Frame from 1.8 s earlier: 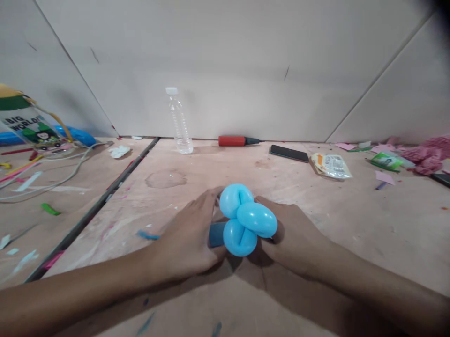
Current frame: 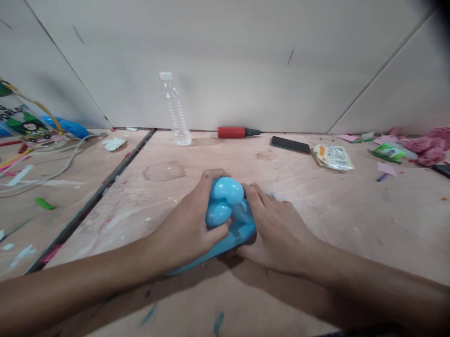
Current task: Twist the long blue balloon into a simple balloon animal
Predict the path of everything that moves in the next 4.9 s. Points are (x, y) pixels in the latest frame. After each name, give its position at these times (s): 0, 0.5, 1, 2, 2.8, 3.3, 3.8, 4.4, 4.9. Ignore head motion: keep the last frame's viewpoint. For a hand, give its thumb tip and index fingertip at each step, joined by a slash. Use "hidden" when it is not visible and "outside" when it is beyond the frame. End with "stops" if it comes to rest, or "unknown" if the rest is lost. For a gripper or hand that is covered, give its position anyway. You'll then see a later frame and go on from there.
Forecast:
light blue twisted balloon: (228, 214) (227, 220) (256, 192) (235, 209) (224, 199) (222, 198) (220, 201) (222, 211) (224, 203)
left hand: (226, 219)/(230, 179) (231, 228)/(242, 187) (233, 238)/(243, 189) (228, 226)/(252, 183) (216, 213)/(231, 170) (215, 210)/(226, 169) (214, 219)/(227, 177) (228, 229)/(237, 186) (226, 218)/(230, 178)
right hand: (235, 237)/(236, 198) (241, 226)/(243, 202) (249, 195)/(252, 199) (247, 226)/(234, 212) (249, 228)/(234, 192) (241, 216)/(235, 199) (238, 221)/(235, 209) (243, 225)/(239, 214) (245, 217)/(236, 200)

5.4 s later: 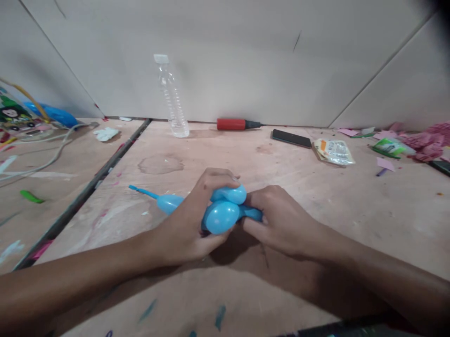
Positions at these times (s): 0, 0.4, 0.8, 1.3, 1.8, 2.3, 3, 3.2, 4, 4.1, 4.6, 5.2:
light blue twisted balloon: (225, 211) (237, 229) (228, 213) (224, 207) (254, 187) (272, 177) (292, 182) (279, 169) (304, 176) (308, 176) (288, 180) (247, 201)
left hand: (231, 223)/(241, 187) (239, 247)/(258, 253) (228, 226)/(245, 238) (230, 232)/(246, 222) (257, 214)/(276, 139) (266, 211)/(256, 198) (249, 215)/(238, 197) (245, 206)/(237, 200) (221, 216)/(228, 208) (217, 213)/(228, 211) (241, 223)/(223, 211) (247, 219)/(269, 191)
right hand: (247, 220)/(257, 226) (243, 232)/(240, 232) unknown

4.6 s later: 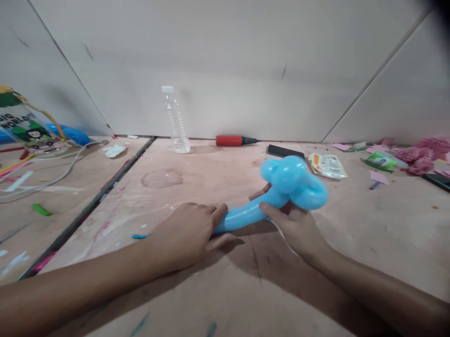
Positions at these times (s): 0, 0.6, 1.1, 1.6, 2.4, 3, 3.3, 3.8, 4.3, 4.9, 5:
light blue twisted balloon: (278, 194) (241, 214) (236, 220) (229, 206) (226, 212) (226, 222) (227, 220) (228, 223) (224, 229) (232, 232) (234, 228)
left hand: (235, 236)/(219, 224) (240, 232)/(257, 204) (236, 257)/(259, 230) (237, 224)/(241, 197) (236, 228)/(235, 201) (234, 245)/(236, 211) (234, 241)/(232, 211) (240, 265)/(243, 213) (228, 251)/(239, 225) (238, 250)/(240, 245) (241, 250)/(240, 249)
right hand: (261, 202)/(263, 204) (255, 225)/(246, 219) (248, 225)/(243, 224) (253, 224)/(242, 192) (253, 230)/(237, 204) (249, 234)/(234, 208) (249, 227)/(241, 211) (245, 236)/(239, 213) (249, 235)/(248, 234) (250, 238)/(243, 249) (249, 238)/(242, 252)

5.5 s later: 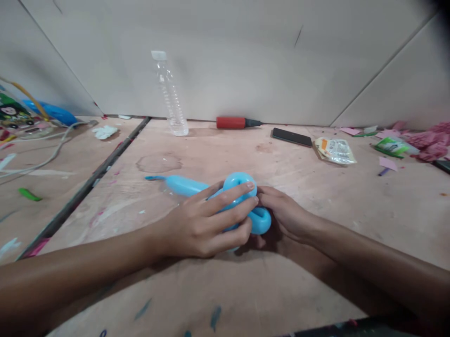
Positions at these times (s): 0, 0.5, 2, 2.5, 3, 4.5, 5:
light blue twisted balloon: (237, 201) (228, 202) (228, 206) (232, 200) (255, 183) (246, 206) (232, 205)
left hand: (246, 231)/(244, 229) (233, 226)/(238, 213) (224, 214)/(239, 200) (243, 199)/(239, 183) (244, 219)/(237, 162) (232, 230)/(256, 216) (252, 226)/(238, 167)
right hand: (244, 200)/(236, 200) (246, 219)/(241, 197) (242, 222)/(238, 198) (245, 206)/(244, 193) (254, 218)/(265, 193) (260, 215)/(257, 207) (255, 225)/(241, 208)

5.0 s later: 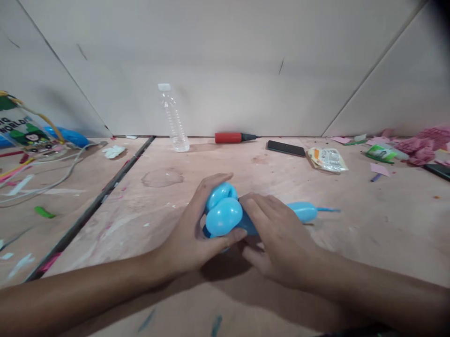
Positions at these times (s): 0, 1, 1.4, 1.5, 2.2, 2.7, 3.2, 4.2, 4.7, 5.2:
light blue twisted balloon: (231, 215) (235, 204) (237, 213) (235, 211) (235, 212) (231, 205) (231, 204) (234, 216) (229, 201) (230, 200)
left hand: (248, 234)/(234, 180) (234, 215)/(229, 179) (241, 219)/(235, 198) (241, 212)/(231, 203) (241, 224)/(235, 196) (238, 203)/(229, 194) (240, 209)/(229, 197) (229, 199)/(223, 198) (222, 189)/(214, 190) (218, 185)/(212, 187)
right hand: (253, 234)/(239, 217) (254, 223)/(245, 189) (248, 230)/(240, 198) (245, 232)/(241, 193) (244, 223)/(238, 183) (251, 226)/(243, 210) (261, 231)/(242, 220) (243, 232)/(244, 211) (261, 213)/(260, 211) (277, 210)/(276, 207)

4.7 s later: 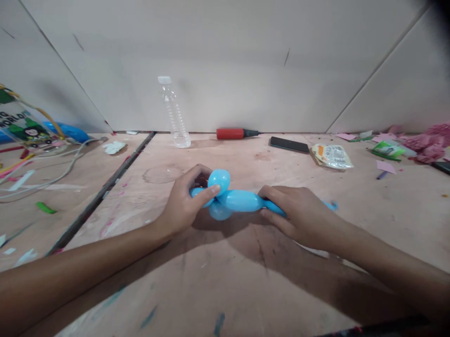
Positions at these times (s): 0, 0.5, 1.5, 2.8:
light blue twisted balloon: (229, 198) (230, 197) (229, 193) (236, 206)
left hand: (222, 185)/(215, 186) (219, 181)/(212, 183) (219, 175)/(212, 184) (223, 194)/(227, 190)
right hand: (262, 209)/(262, 207) (279, 207)/(278, 204) (285, 215)/(272, 185) (284, 148)/(288, 141)

